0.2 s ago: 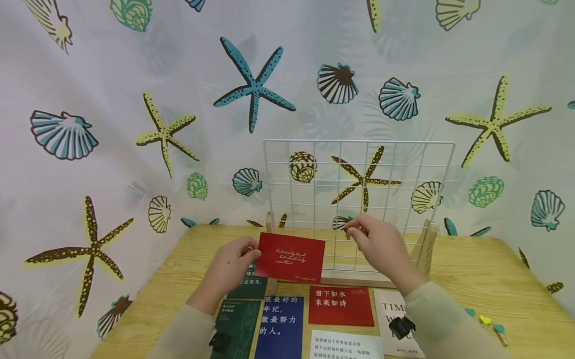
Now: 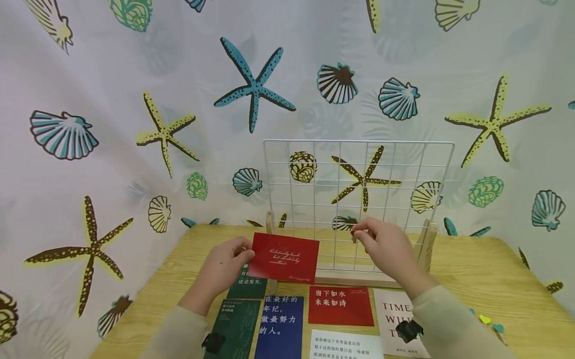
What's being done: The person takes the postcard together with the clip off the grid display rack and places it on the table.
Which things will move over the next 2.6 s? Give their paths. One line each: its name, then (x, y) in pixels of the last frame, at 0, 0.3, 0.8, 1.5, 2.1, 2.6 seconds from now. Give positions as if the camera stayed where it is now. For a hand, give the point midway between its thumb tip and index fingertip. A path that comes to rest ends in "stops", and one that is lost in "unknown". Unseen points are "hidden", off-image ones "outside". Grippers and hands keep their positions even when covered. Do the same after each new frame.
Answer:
red postcard with white cursive script: (283, 258) (274, 261) (258, 263) (214, 265) (196, 264) (192, 275)
wooden clip with red heart: (354, 236) (370, 241) (396, 252) (436, 267) (467, 276) (492, 287)
left hand: (244, 244) (236, 247) (221, 249) (184, 252) (165, 252) (163, 256)
right hand: (333, 228) (347, 232) (370, 241) (404, 253) (433, 260) (455, 271)

